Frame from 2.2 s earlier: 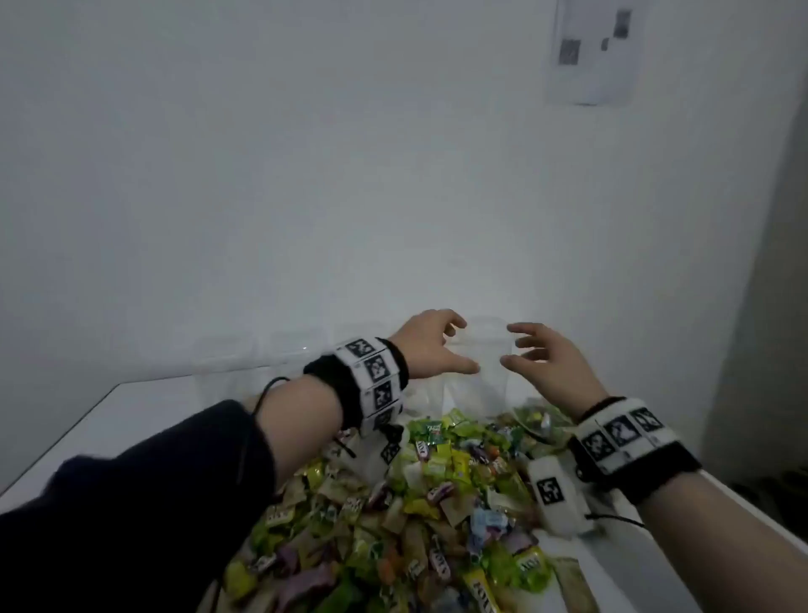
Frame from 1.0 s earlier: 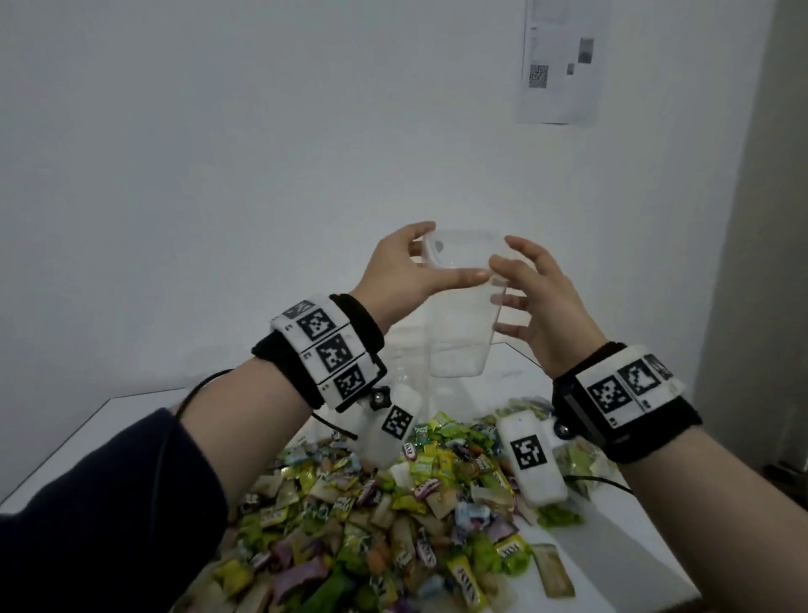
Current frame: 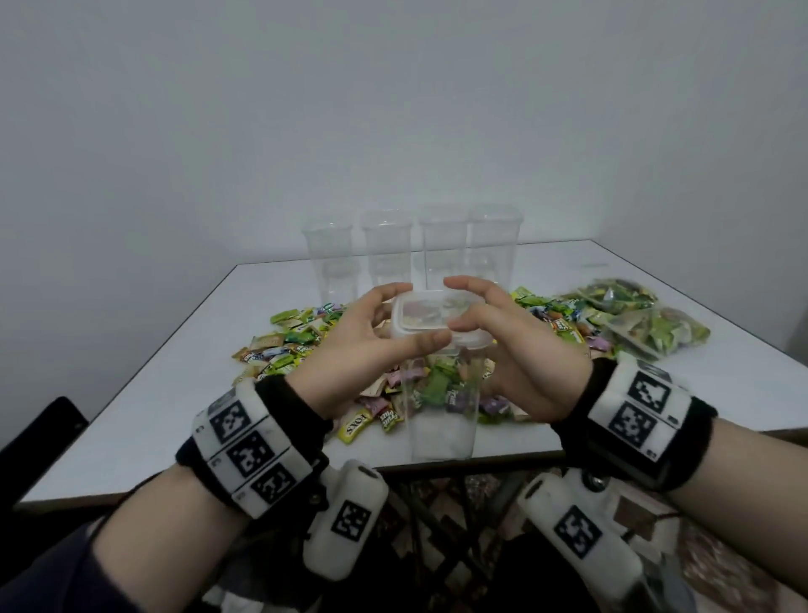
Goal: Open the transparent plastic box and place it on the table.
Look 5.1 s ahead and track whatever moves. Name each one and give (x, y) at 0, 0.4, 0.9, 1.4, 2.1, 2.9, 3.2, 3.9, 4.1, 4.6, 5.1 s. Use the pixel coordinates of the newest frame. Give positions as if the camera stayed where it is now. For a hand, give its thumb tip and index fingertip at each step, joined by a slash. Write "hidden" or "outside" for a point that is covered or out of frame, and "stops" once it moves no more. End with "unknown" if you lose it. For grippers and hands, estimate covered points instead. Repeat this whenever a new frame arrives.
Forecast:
transparent plastic box: (442, 392) (428, 346) (422, 312) (421, 314) (420, 311) (422, 309) (423, 313) (422, 311) (422, 311) (423, 316) (430, 323)
clear plastic lid: (439, 312) (425, 281) (420, 256) (418, 255) (418, 255) (419, 252) (423, 255) (421, 253) (421, 253) (418, 255) (427, 263)
left hand: (444, 339)/(417, 285) (428, 298)/(412, 263) (421, 275)/(405, 243) (424, 265)/(394, 237) (422, 261)/(397, 231) (426, 264)/(411, 235) (422, 264)/(409, 237) (426, 261)/(409, 235) (429, 261)/(413, 233) (418, 262)/(404, 235) (418, 255)/(400, 243)
right hand: (450, 323)/(437, 280) (434, 289)/(430, 263) (421, 259)/(421, 245) (407, 249)/(408, 242) (410, 247)/(409, 240) (414, 245)/(413, 237) (425, 246)/(442, 243) (426, 250)/(417, 238) (424, 253)/(418, 242) (428, 246)/(440, 247) (430, 256)/(422, 244)

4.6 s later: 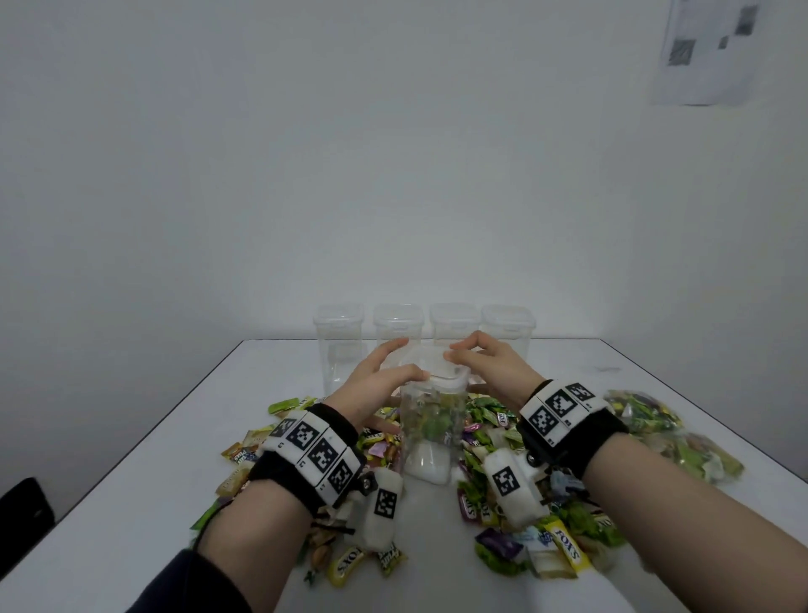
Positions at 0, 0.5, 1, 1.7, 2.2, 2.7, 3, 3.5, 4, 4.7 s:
transparent plastic box: (432, 430) (439, 439) (434, 435) (437, 434) (440, 433) (440, 434) (441, 435) (442, 433) (443, 418) (451, 408)
clear plastic lid: (431, 364) (439, 373) (435, 372) (435, 373) (439, 370) (440, 371) (440, 370) (444, 373) (536, 325) (740, 505)
left hand: (430, 374)/(416, 341) (431, 366)/(412, 349) (426, 366)/(406, 345) (431, 372)/(419, 347) (433, 370)/(419, 347) (432, 371)/(422, 349) (434, 371)/(422, 349) (449, 432)/(428, 379) (452, 423)/(420, 375) (460, 411)/(430, 369)
right hand: (441, 354)/(453, 356) (442, 365)/(434, 350) (431, 355)/(439, 347) (433, 354)/(438, 348) (443, 359)/(451, 346) (443, 361)/(432, 352) (444, 355)/(440, 344) (435, 405)/(430, 354) (554, 324)/(557, 323) (771, 502)/(740, 477)

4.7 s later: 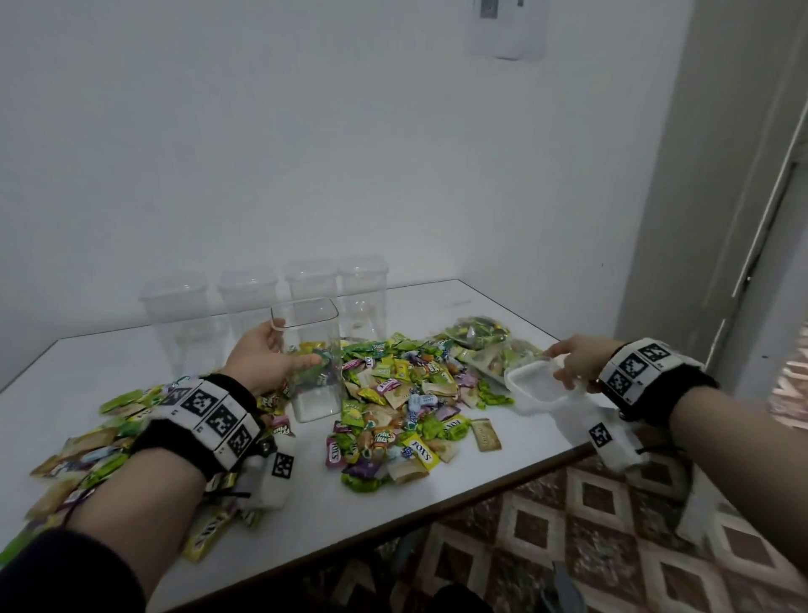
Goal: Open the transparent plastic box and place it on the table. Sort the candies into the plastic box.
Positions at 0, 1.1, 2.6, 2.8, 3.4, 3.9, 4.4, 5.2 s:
handful of candies with yellow wrapper: hidden hidden hidden hidden (206, 402) (190, 362) (228, 281) (318, 311)
handful of brown and blue candies: hidden hidden hidden hidden (380, 365) (390, 339) (385, 304) (382, 303)
left hand: (318, 361)/(285, 326) (318, 363)/(289, 328) (243, 512)/(264, 429) (246, 490)/(265, 425) (224, 420)/(222, 397) (205, 372)/(192, 354) (244, 282)/(227, 260) (322, 310)/(319, 294)
right hand: (562, 376)/(545, 364) (554, 371)/(532, 347) (375, 441)/(351, 399) (375, 421)/(357, 394) (388, 372)/(374, 360) (405, 338)/(384, 334) (404, 296)/(381, 290) (397, 298)/(375, 288)

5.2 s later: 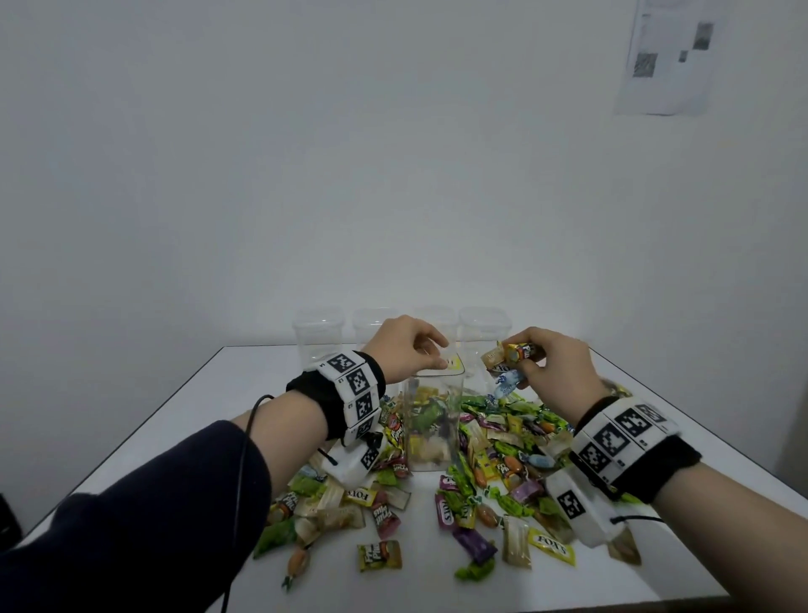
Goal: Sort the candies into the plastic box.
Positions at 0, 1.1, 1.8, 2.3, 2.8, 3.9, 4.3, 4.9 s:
handful of brown and blue candies: (510, 364) (431, 359) hidden hidden hidden hidden hidden hidden
handful of tan candies: hidden hidden hidden hidden hidden (312, 462) (296, 437) (336, 358)
handful of green and pink candies: hidden hidden hidden hidden hidden (519, 440) (532, 410) (522, 358)
left hand: (449, 362)/(446, 346) (439, 393)/(405, 355) (442, 397)/(408, 359) (349, 491)/(339, 421) (309, 568)/(298, 478) (319, 462)/(322, 449) (302, 433)/(301, 423) (330, 352)/(330, 343)
right hand: (526, 362)/(504, 348) (436, 362)/(417, 359) (441, 348)/(432, 348) (550, 502)/(531, 466) (549, 577)/(527, 485) (519, 447)/(502, 438) (524, 425)/(515, 413) (516, 370)/(501, 362)

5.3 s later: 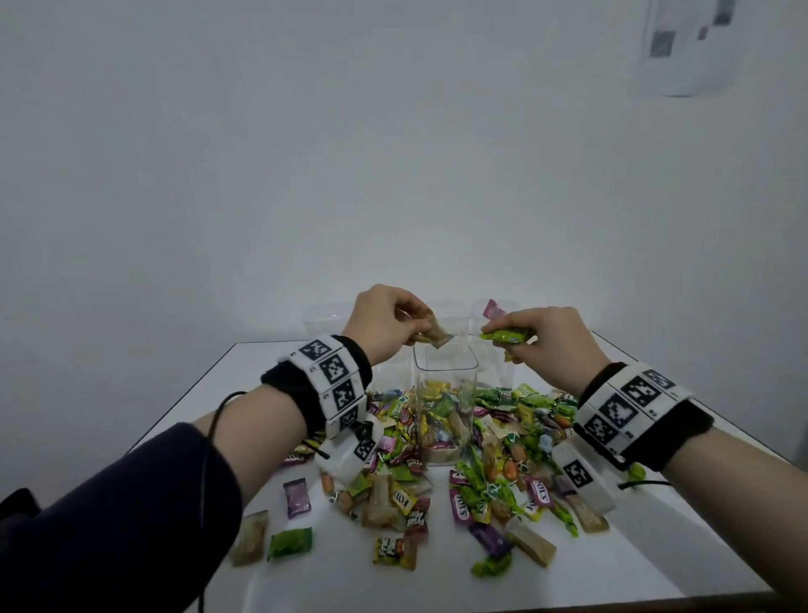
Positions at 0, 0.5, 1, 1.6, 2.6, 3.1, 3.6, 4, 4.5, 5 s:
handful of tan candies: (432, 332) (458, 349) hidden hidden hidden hidden hidden hidden hidden hidden
handful of green and pink candies: (504, 330) (505, 333) (478, 329) (441, 338) hidden hidden hidden hidden hidden hidden
handful of green candies: hidden hidden hidden hidden hidden hidden (332, 465) (314, 431) (337, 362) (448, 329)
handful of yellow-green and tan candies: hidden hidden hidden hidden hidden hidden (522, 453) (527, 416) (525, 368) (510, 335)
left hand: (427, 325)/(428, 317) (457, 342)/(450, 341) (432, 349)/(439, 340) (445, 382)/(411, 338) (276, 565)/(267, 489) (343, 522)/(330, 432) (335, 484)/(351, 465) (321, 444)/(327, 434) (350, 367)/(349, 352) (464, 335)/(458, 326)
right hand: (499, 343)/(483, 332) (501, 347)/(482, 335) (482, 340)/(459, 331) (450, 341)/(426, 336) (556, 555)/(540, 473) (507, 510)/(489, 420) (522, 476)/(509, 451) (527, 429)/(517, 415) (519, 373)/(512, 366) (506, 332)/(498, 321)

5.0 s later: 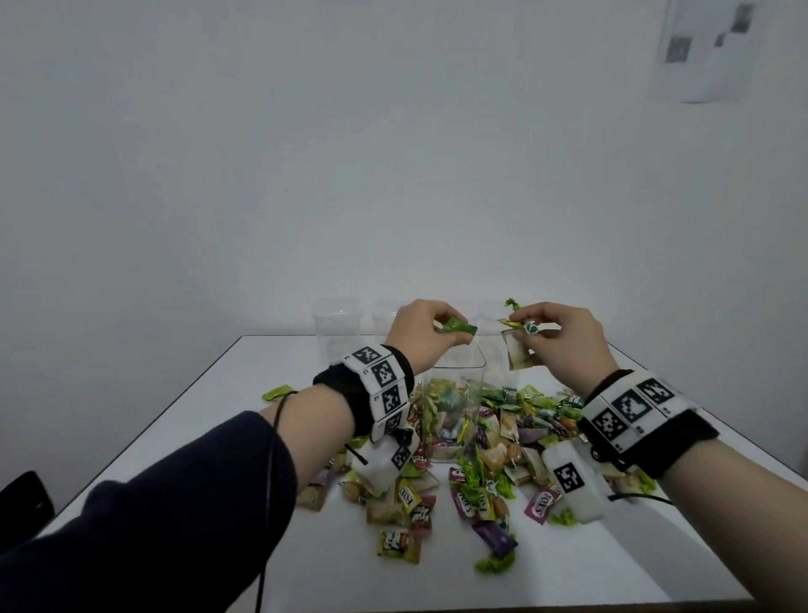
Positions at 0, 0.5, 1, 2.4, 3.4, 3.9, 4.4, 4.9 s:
handful of yellow-green and tan candies: (519, 335) (501, 315) (453, 340) hidden hidden hidden hidden hidden
handful of green, blue and purple candies: hidden hidden hidden hidden (325, 461) (317, 437) (378, 317) (464, 338)
handful of tan and dark candies: hidden hidden hidden hidden (516, 434) (531, 396) (529, 334) (515, 323)
left hand: (473, 334)/(467, 325) (476, 367)/(426, 326) (468, 375)/(419, 332) (313, 507)/(288, 451) (332, 483)/(336, 454) (324, 436)/(322, 420) (379, 323)/(376, 310) (465, 345)/(454, 336)
right hand: (515, 332)/(508, 321) (494, 309)/(492, 298) (441, 340)/(444, 344) (558, 524)/(534, 438) (521, 446)/(510, 442) (526, 411)/(519, 405) (522, 340)/(516, 335) (511, 330)/(505, 325)

